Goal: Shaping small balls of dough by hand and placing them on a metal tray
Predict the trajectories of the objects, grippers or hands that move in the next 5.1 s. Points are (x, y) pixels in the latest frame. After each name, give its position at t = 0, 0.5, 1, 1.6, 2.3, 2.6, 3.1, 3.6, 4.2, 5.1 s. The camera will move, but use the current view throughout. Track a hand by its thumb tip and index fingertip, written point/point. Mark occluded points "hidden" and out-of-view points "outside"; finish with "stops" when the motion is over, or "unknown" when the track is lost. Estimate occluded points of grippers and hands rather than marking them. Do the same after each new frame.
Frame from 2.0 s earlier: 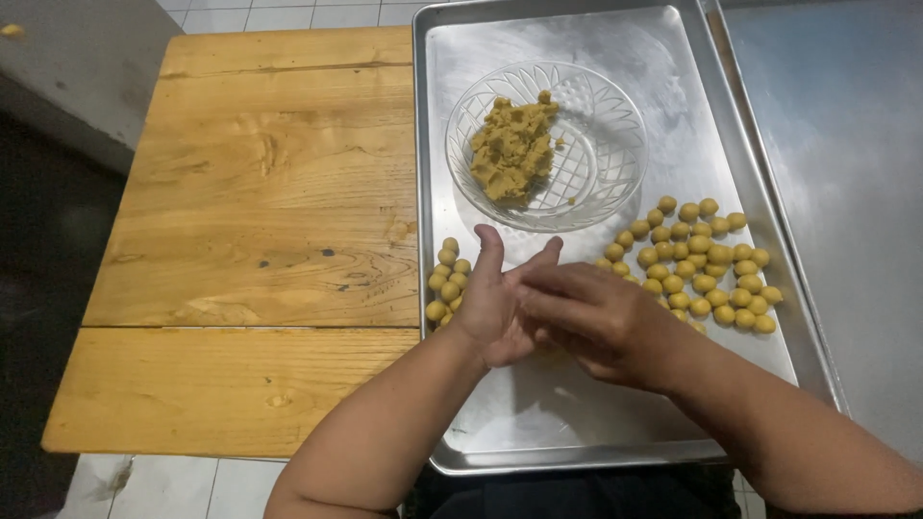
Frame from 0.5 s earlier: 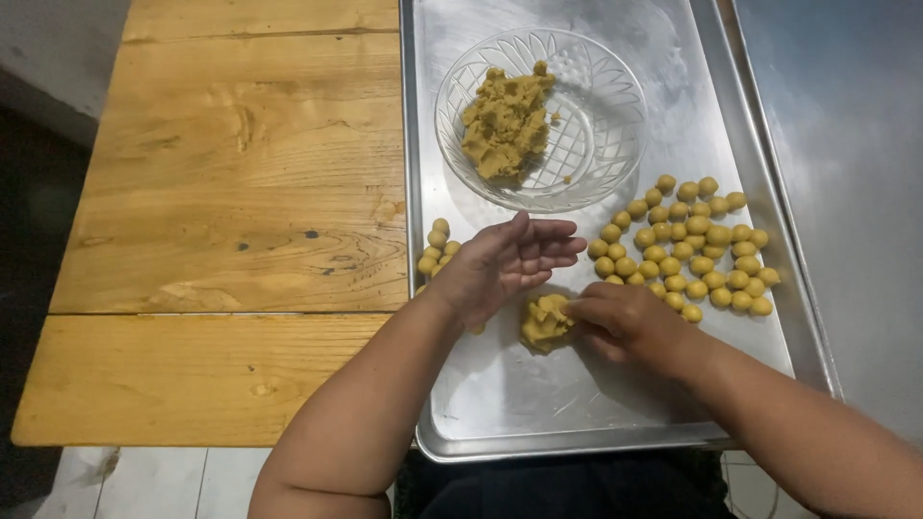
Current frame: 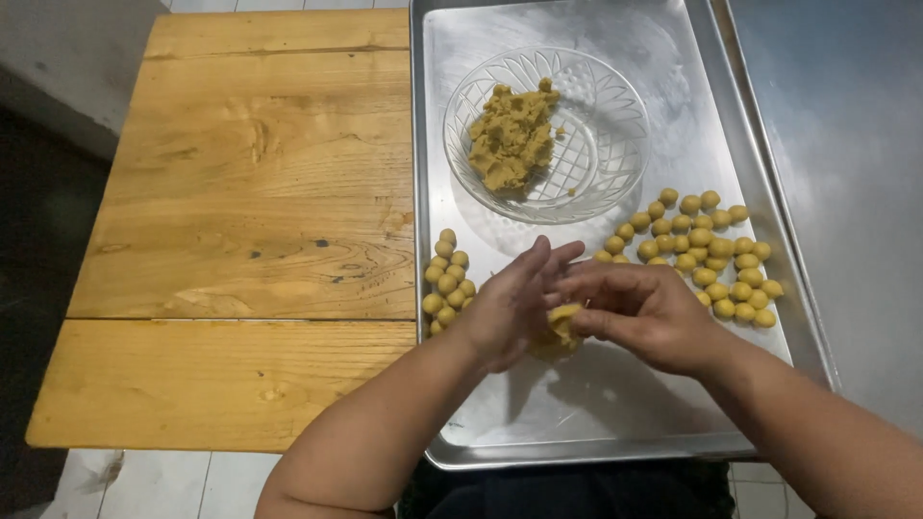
small yellow dough ball: (564, 313) (543, 296) (522, 285) hidden hidden hidden hidden hidden (551, 315) hidden
left hand: (540, 236)/(585, 247) (542, 249)/(566, 244) (465, 213)/(564, 215) (461, 241)/(583, 224) (466, 258)/(566, 238) (473, 260)/(577, 248) (480, 239)/(602, 249) (479, 263)/(581, 243) (463, 239)/(595, 246) (455, 309)/(538, 206)
right hand: (569, 320)/(547, 286) (553, 296)/(546, 293) (562, 343)/(569, 317) (546, 295)/(573, 182) (491, 434)/(489, 293) (481, 384)/(539, 228) (481, 433)/(495, 280) (487, 420)/(502, 281) (542, 341)/(559, 205) (488, 419)/(490, 281)

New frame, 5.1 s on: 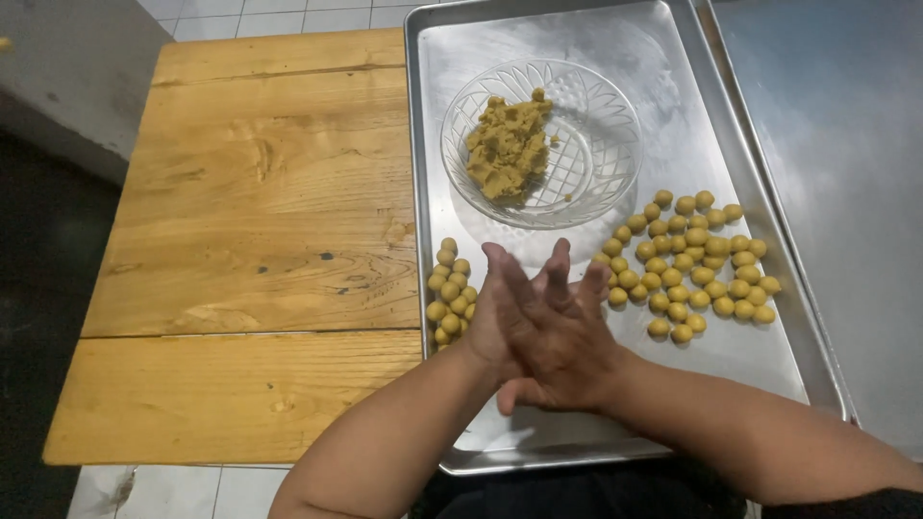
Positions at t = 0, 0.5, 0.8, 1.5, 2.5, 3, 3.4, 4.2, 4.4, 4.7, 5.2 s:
small yellow dough ball: hidden hidden hidden hidden (570, 321) (523, 304) (541, 319) hidden hidden hidden hidden
left hand: (459, 312)/(537, 210) (457, 233)/(532, 241) (442, 198)/(525, 197) (508, 218)/(562, 225) (534, 233)/(567, 241) (513, 242)/(567, 250) (468, 242)/(582, 249) (489, 251)/(600, 269) (462, 255)/(565, 244) (490, 408)/(516, 247) (461, 310)/(555, 208)
right hand: (495, 420)/(492, 284) (549, 334)/(516, 315) (522, 320)/(518, 296) (569, 340)/(548, 318) (568, 329)/(565, 314) (529, 310)/(520, 309) (543, 300)/(525, 242) (515, 355)/(545, 210) (513, 436)/(499, 306) (509, 385)/(540, 244) (481, 444)/(485, 298)

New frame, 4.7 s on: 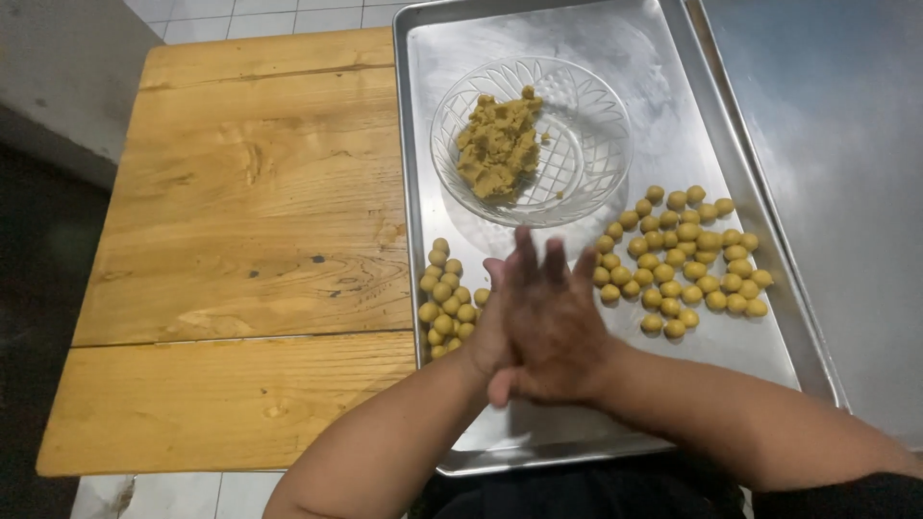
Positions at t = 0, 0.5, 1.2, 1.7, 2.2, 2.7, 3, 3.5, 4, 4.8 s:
small yellow dough ball: hidden hidden (542, 326) (529, 314) (517, 303) (505, 292) (517, 301) hidden hidden hidden
left hand: (486, 414)/(508, 251) (453, 317)/(546, 211) (460, 253)/(580, 247) (481, 246)/(588, 258) (489, 248)/(576, 257) (456, 224)/(539, 218) (451, 233)/(547, 221) (463, 254)/(587, 248) (471, 250)/(567, 236) (467, 259)/(592, 247)
right hand: (505, 390)/(533, 247) (478, 450)/(478, 303) (531, 325)/(557, 195) (543, 339)/(527, 216) (543, 325)/(529, 323) (558, 328)/(546, 325) (560, 298)/(570, 308) (505, 312)/(536, 213) (524, 340)/(562, 196) (534, 319)/(559, 204)

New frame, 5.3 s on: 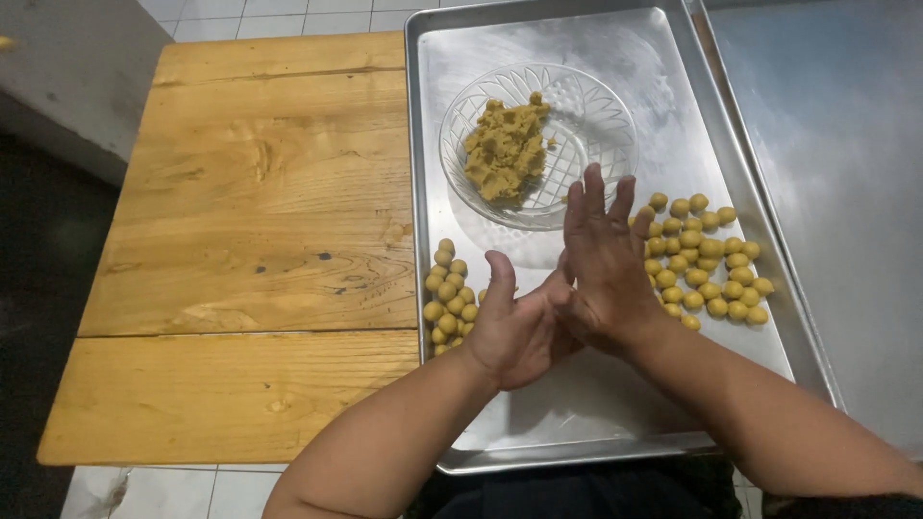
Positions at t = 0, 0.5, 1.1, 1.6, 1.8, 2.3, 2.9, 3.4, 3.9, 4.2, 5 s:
small yellow dough ball: hidden hidden hidden hidden hidden (580, 299) (547, 277) (519, 259) hidden hidden hidden
left hand: (476, 250)/(597, 246) (494, 244)/(602, 284) (377, 263)/(495, 270) (508, 246)/(570, 250) (600, 220)/(631, 218) (571, 216)/(607, 237) (583, 230)/(610, 236) (454, 186)/(572, 187) (461, 226)/(557, 203) (510, 385)/(532, 219) (508, 237)/(629, 251)
right hand: (550, 307)/(573, 189) (557, 320)/(587, 213) (566, 364)/(553, 313) (569, 353)/(565, 339) (568, 342)/(566, 335) (587, 305)/(573, 276) (573, 306)/(565, 289) (546, 341)/(537, 329) (511, 426)/(479, 303) (526, 364)/(535, 233) (539, 331)/(593, 182)

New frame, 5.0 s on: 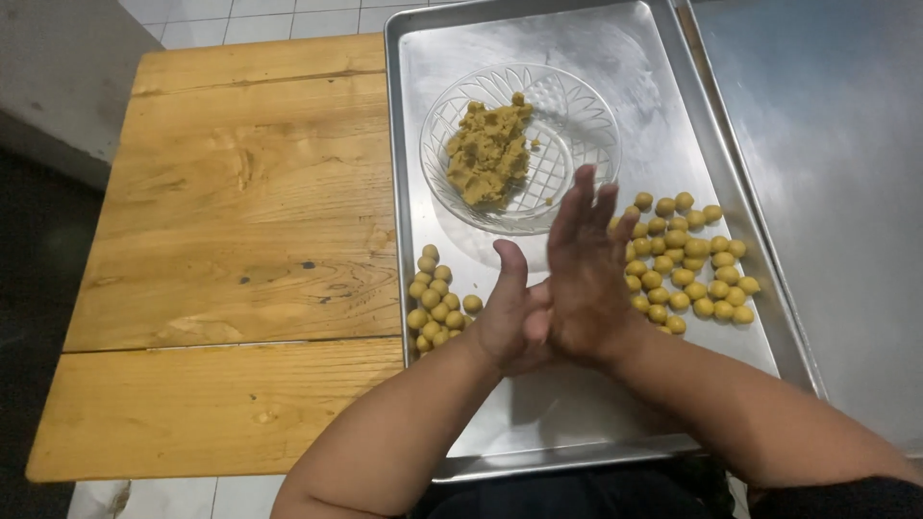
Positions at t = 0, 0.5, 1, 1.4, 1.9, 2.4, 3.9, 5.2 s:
left hand: (488, 249)/(610, 261) (478, 254)/(589, 238) (490, 242)/(608, 248) (491, 260)/(591, 242) (480, 249)/(592, 253) (491, 221)/(569, 237) (515, 230)/(563, 243) (496, 390)/(522, 224)
right hand: (519, 345)/(570, 193) (493, 387)/(540, 229) (489, 413)/(516, 260) (498, 368)/(546, 215) (490, 400)/(517, 256) (498, 385)/(512, 250) (544, 305)/(532, 272) (501, 396)/(518, 252)

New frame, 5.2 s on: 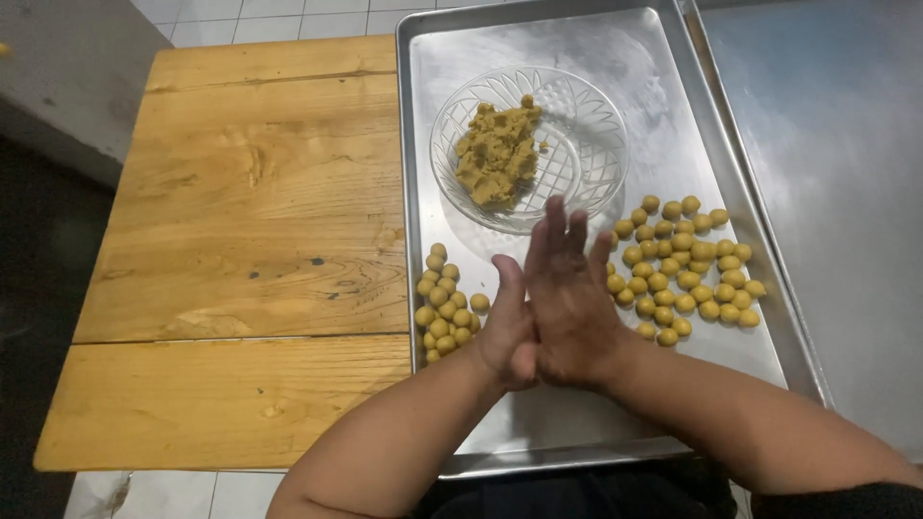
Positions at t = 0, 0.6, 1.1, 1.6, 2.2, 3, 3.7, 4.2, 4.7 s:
small yellow dough ball: hidden hidden (555, 330) (551, 325) (553, 326) (555, 327) (501, 318) (465, 312) (469, 360)
left hand: (510, 382)/(537, 219) (468, 250)/(594, 259) (473, 259)/(587, 235) (464, 249)/(585, 250) (495, 251)/(603, 257) (464, 245)/(586, 247) (498, 245)/(609, 266) (375, 250)/(502, 243) (340, 250)/(441, 211)
right hand: (512, 390)/(531, 247) (513, 432)/(520, 291) (520, 323)/(568, 233) (610, 304)/(568, 207) (520, 359)/(546, 222) (627, 286)/(585, 194) (495, 378)/(504, 247) (558, 306)/(558, 300) (556, 347)/(535, 323)

